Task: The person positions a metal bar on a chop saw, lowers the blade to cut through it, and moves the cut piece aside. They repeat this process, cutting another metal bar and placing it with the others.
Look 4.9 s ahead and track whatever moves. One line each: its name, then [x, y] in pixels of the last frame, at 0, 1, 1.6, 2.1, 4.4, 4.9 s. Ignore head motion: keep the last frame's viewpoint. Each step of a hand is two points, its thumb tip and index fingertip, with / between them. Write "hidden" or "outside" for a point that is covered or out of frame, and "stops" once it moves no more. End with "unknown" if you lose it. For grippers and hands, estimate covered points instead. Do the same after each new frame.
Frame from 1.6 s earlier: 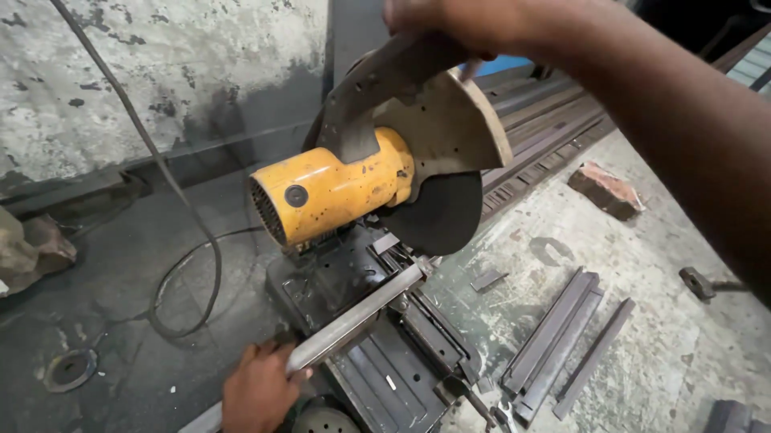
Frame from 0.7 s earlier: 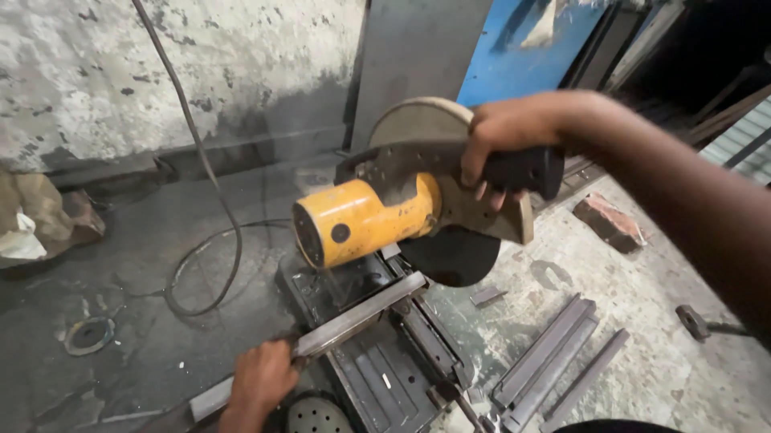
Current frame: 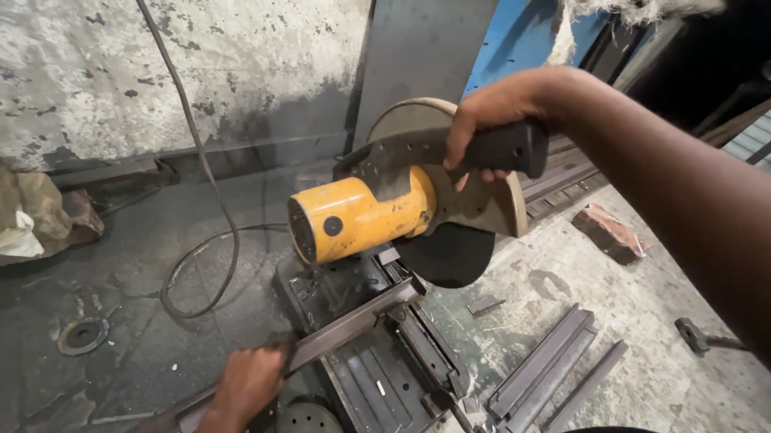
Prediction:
yellow chop saw with black handle: [412, 195] [413, 218] [406, 227] [407, 232] [422, 192] [427, 197]
long steel angle bar: [320, 343] [300, 350] [264, 371] [263, 372] hidden hidden
left hand: [277, 372]/[281, 359] [272, 355]/[267, 354] [248, 375]/[240, 379] [250, 371]/[248, 379] unknown
right hand: [452, 168]/[462, 183] [462, 212]/[459, 216] [456, 231]/[440, 218] [454, 246]/[447, 234] [412, 142]/[416, 154] [423, 156]/[422, 164]

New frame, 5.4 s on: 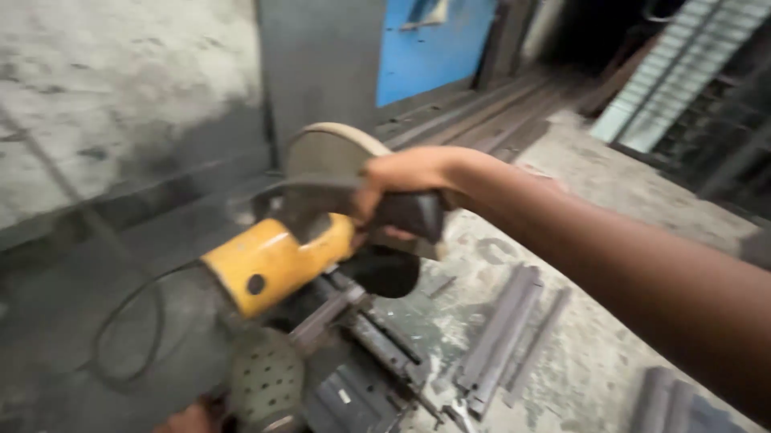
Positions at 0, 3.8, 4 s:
yellow chop saw with black handle: [337, 229] [313, 201] [294, 187]
long steel angle bar: [307, 332] [302, 311] [276, 341]
left hand: [220, 406]/[213, 394] [220, 384]/[205, 357] [236, 374]/[233, 363]
right hand: [359, 225]/[361, 237] [320, 142]/[340, 114] [283, 63]/[300, 57]

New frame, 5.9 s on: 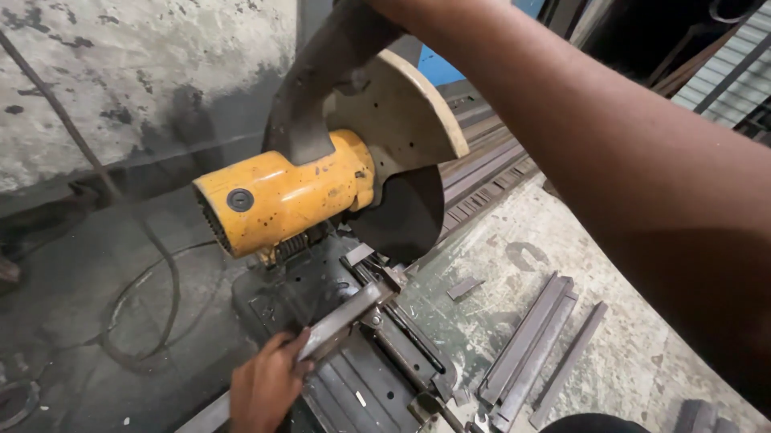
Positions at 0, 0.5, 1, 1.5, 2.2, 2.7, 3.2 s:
yellow chop saw with black handle: hidden hidden [342, 163] [361, 215] [366, 259] [367, 261] [361, 258]
long steel angle bar: [318, 339] [335, 329] [306, 355] [304, 371] outside outside outside
left hand: [310, 369]/[308, 329] [328, 347]/[330, 321] [282, 384]/[264, 367] [283, 394]/[267, 377] [282, 379]/[264, 397] [256, 407]/[253, 401] [245, 417]/[238, 413]

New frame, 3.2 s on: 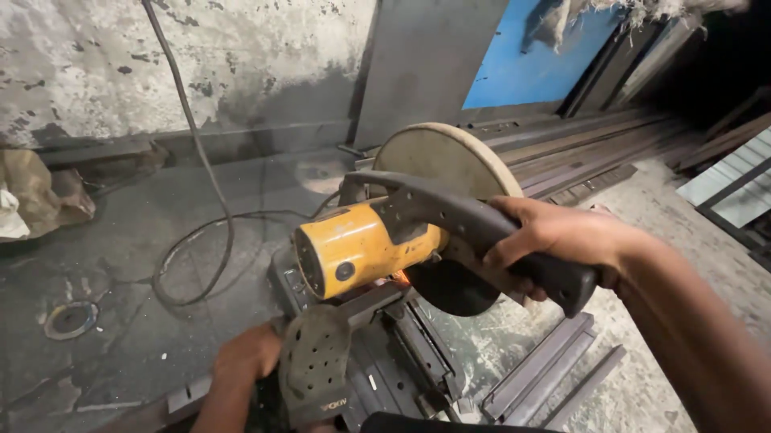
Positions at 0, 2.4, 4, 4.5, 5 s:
yellow chop saw with black handle: [424, 233] [428, 214] [433, 218] [431, 218] [429, 224]
long steel angle bar: [199, 391] hidden hidden hidden [355, 303]

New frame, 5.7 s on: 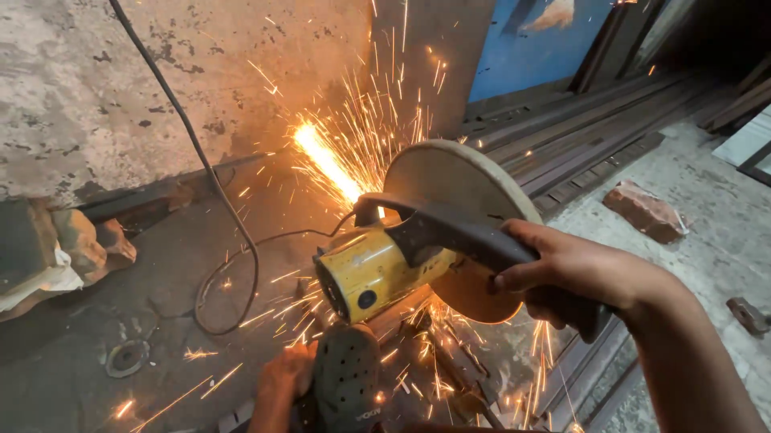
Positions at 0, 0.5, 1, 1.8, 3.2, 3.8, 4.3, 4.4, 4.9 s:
yellow chop saw with black handle: [436, 244] [437, 247] [440, 245] [424, 186] [430, 240] [436, 231] [430, 214] [430, 214] [439, 232]
long steel angle bar: [388, 320] [388, 319] [386, 321] [347, 326] [348, 343] [350, 335] [383, 304] [388, 306] [385, 312]
left hand: [315, 342]/[303, 360] [315, 342]/[303, 359] [313, 342]/[306, 355] [315, 348]/[317, 333] [336, 359]/[324, 351] [337, 349]/[333, 340] [362, 325]/[362, 324] [367, 324]/[366, 326] [362, 334]/[358, 327]
right hand: [487, 280]/[489, 254] [498, 284]/[494, 254] [497, 283]/[497, 255] [439, 147]/[443, 171] [480, 253]/[467, 220] [475, 229]/[468, 229] [460, 199]/[458, 207] [460, 203]/[457, 203] [473, 249]/[473, 222]

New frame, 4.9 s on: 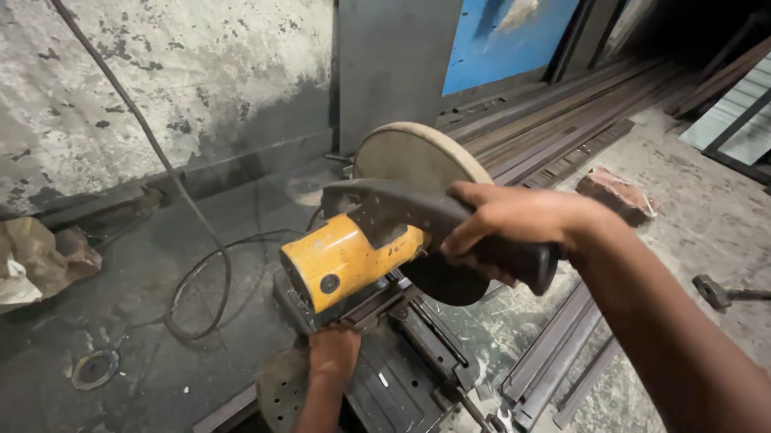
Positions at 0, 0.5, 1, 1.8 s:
right hand: [442, 252]/[443, 223] [452, 260]/[453, 238] [456, 261]/[458, 240] [465, 285]/[450, 241]

